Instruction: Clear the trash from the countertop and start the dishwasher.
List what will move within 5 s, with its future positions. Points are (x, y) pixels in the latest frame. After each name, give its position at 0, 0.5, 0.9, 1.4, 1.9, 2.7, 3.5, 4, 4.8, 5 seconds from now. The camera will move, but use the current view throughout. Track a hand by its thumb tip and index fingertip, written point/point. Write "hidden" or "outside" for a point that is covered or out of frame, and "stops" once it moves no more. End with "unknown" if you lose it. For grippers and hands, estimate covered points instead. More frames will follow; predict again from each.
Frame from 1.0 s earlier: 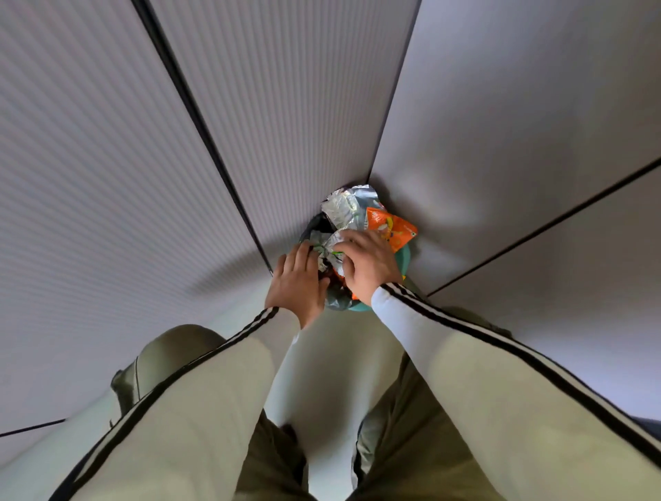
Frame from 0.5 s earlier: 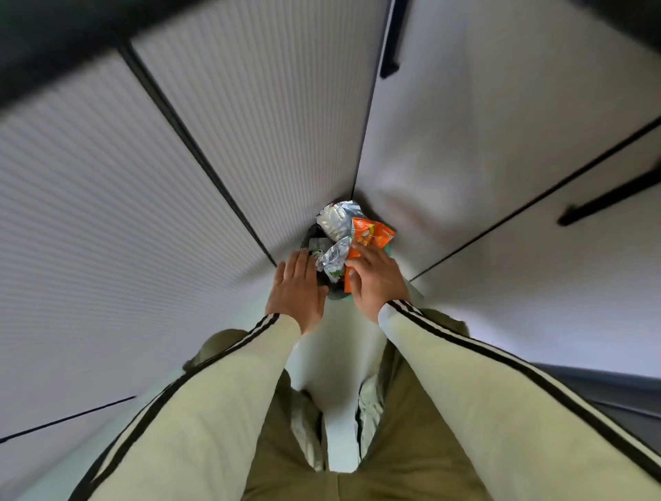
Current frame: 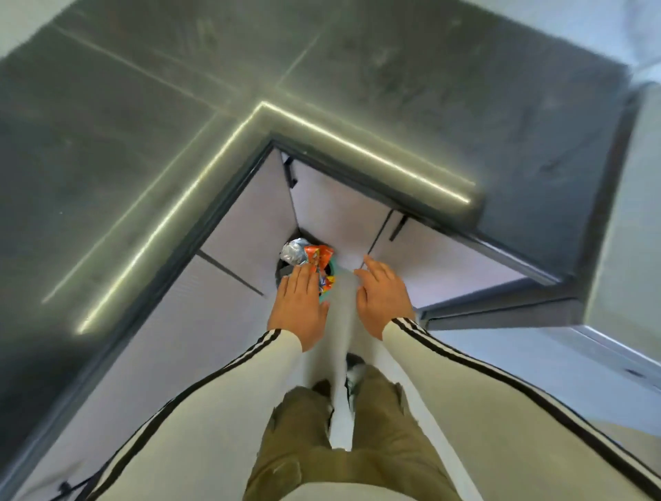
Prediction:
left hand: (328, 295)/(312, 263) (503, 320)/(506, 278) outside outside outside outside outside outside/(660, 317) (584, 368)/(650, 338) (594, 365)/(624, 328)
right hand: (362, 286)/(357, 267) (557, 342)/(563, 323) outside outside outside outside outside outside outside outside

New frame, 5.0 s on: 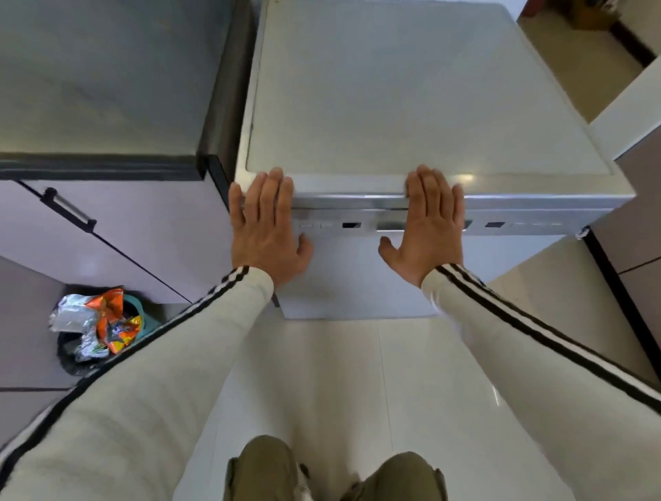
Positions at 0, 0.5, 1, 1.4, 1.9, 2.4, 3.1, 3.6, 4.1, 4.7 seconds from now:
silver dishwasher power button: (307, 225) (295, 227) (285, 229) (285, 228) (285, 228) (285, 227) (285, 229) (286, 229) (286, 229) hidden
left hand: (300, 236)/(283, 179) (307, 240)/(281, 200) (292, 272)/(286, 237) (296, 273)/(290, 235) (293, 275)/(290, 238) (296, 275)/(291, 237) (295, 277)/(292, 237) (298, 277)/(293, 238) (297, 277)/(292, 238) (311, 259)/(297, 209)
right hand: (385, 237)/(418, 175) (374, 237)/(419, 187) (370, 244)/(414, 198) (373, 249)/(414, 200) (386, 253)/(414, 201) (380, 253)/(413, 201) (379, 256)/(413, 202) (379, 255)/(414, 201) (380, 257)/(413, 202) (391, 249)/(418, 202)

